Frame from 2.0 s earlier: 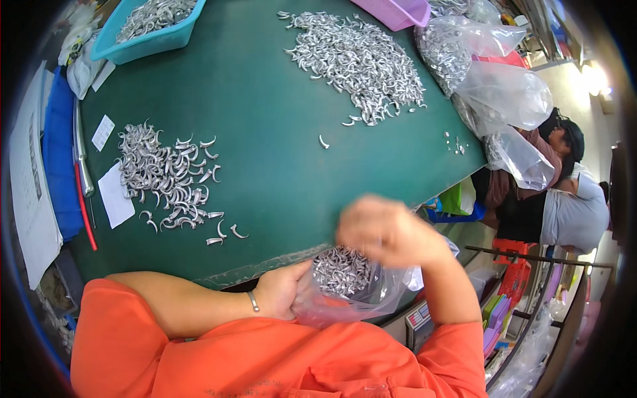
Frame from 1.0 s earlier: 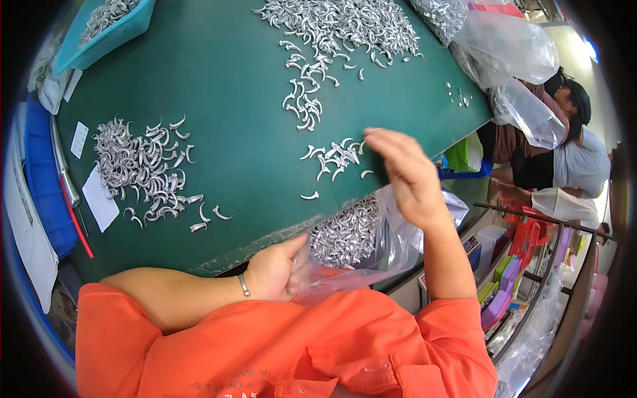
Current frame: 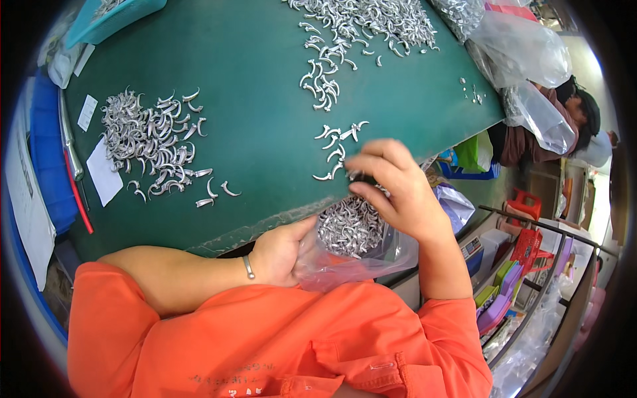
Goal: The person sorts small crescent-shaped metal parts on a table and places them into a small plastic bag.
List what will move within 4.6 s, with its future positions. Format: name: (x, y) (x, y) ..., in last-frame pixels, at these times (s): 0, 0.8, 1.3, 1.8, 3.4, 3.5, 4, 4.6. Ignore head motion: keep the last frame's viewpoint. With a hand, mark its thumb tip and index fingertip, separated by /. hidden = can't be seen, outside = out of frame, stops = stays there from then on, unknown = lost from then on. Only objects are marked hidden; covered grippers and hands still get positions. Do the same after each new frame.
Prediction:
small clear plastic bag of metal parts: (354, 242) (353, 241) (361, 232) (367, 228) (361, 234) stops
left hand: (320, 207)/(322, 223) (318, 204)/(309, 231) (315, 203)/(316, 222) (319, 207)/(306, 235) (298, 218)/(319, 221) (300, 218)/(322, 222) (314, 216)/(320, 232) (315, 213)/(316, 226)
right hand: (361, 177)/(356, 160) (338, 155)/(334, 124) (365, 112)/(368, 98) (280, 48)/(232, 29) (337, 104)/(320, 86) (329, 89)/(314, 71) (390, 134)/(371, 117) (383, 182)/(376, 169)

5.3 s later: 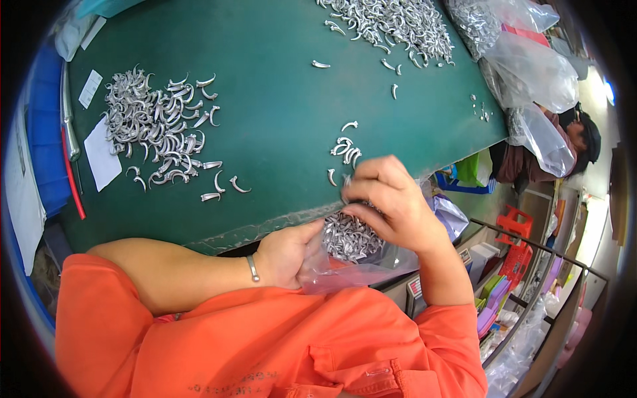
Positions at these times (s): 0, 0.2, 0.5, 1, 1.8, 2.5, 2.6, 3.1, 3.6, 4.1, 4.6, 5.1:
small clear plastic bag of metal parts: (355, 251) (352, 252) (357, 248) (362, 238) (365, 240) (362, 244) (356, 246) (356, 247) (362, 240) (369, 232) (368, 235) (362, 240)
heap of crescent-shaped metal parts: (396, 24) (396, 24) (396, 24) (396, 24) (396, 24) (396, 24) (396, 24) (396, 24) (396, 24) outside (399, 16) (399, 16)
left hand: (327, 213)/(347, 212) (314, 215)/(337, 214) (320, 216)/(343, 219) (319, 208)/(325, 224) (321, 211)/(311, 232) (312, 214)/(336, 214) (308, 215)/(336, 212) (321, 211)/(337, 215) (323, 209)/(327, 227) (327, 208)/(321, 229) (322, 212)/(307, 239) (319, 208)/(304, 234)
right hand: (355, 209)/(352, 192) (363, 219)/(360, 207) (356, 202)/(353, 191) (326, 81)/(319, 56) (391, 133)/(367, 113) (380, 170)/(371, 148) (376, 201)/(364, 189) (361, 214)/(352, 206) (288, 133)/(272, 127) (324, 38)/(317, 17) (385, 112)/(374, 84) (392, 181)/(394, 164)

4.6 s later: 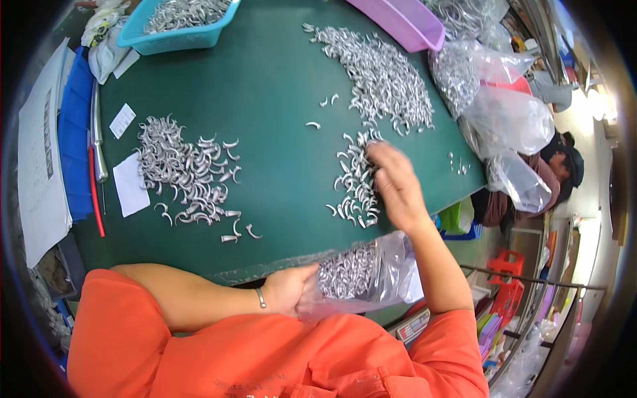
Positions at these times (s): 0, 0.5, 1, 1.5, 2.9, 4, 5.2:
small clear plastic bag of metal parts: (356, 279) (350, 282) (340, 292) (343, 286) (349, 283) (349, 285) (355, 280)
left hand: (317, 259)/(303, 280) (314, 255)/(301, 275) (316, 256)/(313, 272) (315, 256)/(301, 279) (317, 259)/(303, 279) stops
right hand: (372, 175)/(364, 151) (377, 232)/(378, 219) (349, 275)/(336, 256) (373, 261)/(357, 249) (318, 169)/(302, 149) (352, 208)/(347, 202) (379, 187)/(374, 177)

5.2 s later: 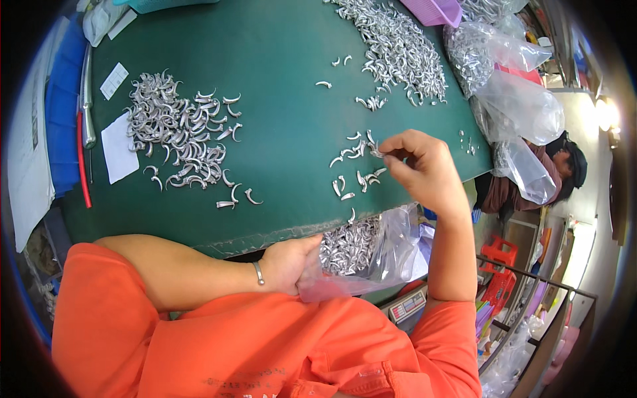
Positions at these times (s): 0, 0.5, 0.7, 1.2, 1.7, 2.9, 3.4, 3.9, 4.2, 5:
crescent-shaped metal part: (377, 153) (378, 126) (236, 79) stops
left hand: (320, 230)/(306, 250) (320, 226)/(306, 248) (321, 231)/(313, 251) (317, 228)/(301, 250) (318, 231)/(332, 240) (314, 235)/(323, 243) (313, 228)/(305, 246) (324, 227)/(317, 247) (318, 225)/(299, 248) (316, 229)/(309, 248)
right hand: (390, 157)/(385, 146) (379, 135)/(373, 127) (383, 137)/(358, 123) (386, 200)/(383, 194) (388, 162)/(382, 155) (381, 204)/(379, 192) (390, 147)/(388, 140) (333, 25)/(311, 6) (411, 144)/(401, 124) (343, 196)/(323, 188)

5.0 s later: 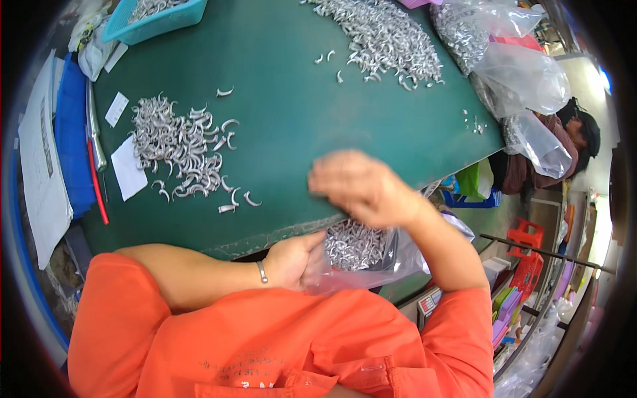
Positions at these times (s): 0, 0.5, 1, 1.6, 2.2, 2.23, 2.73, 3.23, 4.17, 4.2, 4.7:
heap of crescent-shaped metal parts: (388, 40) (377, 34) (337, 64) (333, 89) stops
left hand: (322, 227)/(316, 247) (321, 232)/(324, 245) (324, 229)/(306, 251) (320, 228)/(311, 245) (319, 225)/(312, 246) (319, 225)/(312, 246) (321, 229)/(337, 228) (321, 225)/(317, 245) (319, 227)/(307, 248) (319, 227)/(307, 248) (321, 226)/(317, 241)
right hand: (340, 192)/(319, 186) (416, 49)/(425, 41) (382, 106)/(376, 78) (396, 187)/(374, 162) (373, 232)/(371, 219) (373, 244)/(369, 232) (360, 233)/(354, 214) (383, 240)/(376, 234) (391, 181)/(378, 163) (397, 178)/(389, 159) (356, 207)/(349, 183)

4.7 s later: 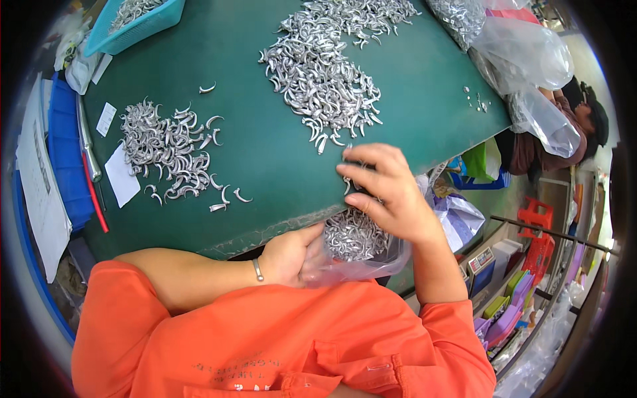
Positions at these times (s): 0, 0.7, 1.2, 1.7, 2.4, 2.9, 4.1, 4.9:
left hand: (323, 216)/(318, 233) (321, 216)/(323, 230) (320, 213)/(313, 237) (316, 224)/(331, 230) (321, 213)/(316, 233) (325, 219)/(328, 230) (323, 219)/(332, 226) (321, 217)/(317, 233)
right hand: (357, 194)/(347, 170) (395, 158)/(372, 137) (376, 177)/(342, 168) (397, 151)/(383, 129) (378, 220)/(361, 215) (389, 156)/(363, 146) (351, 224)/(335, 203) (386, 168)/(384, 146)

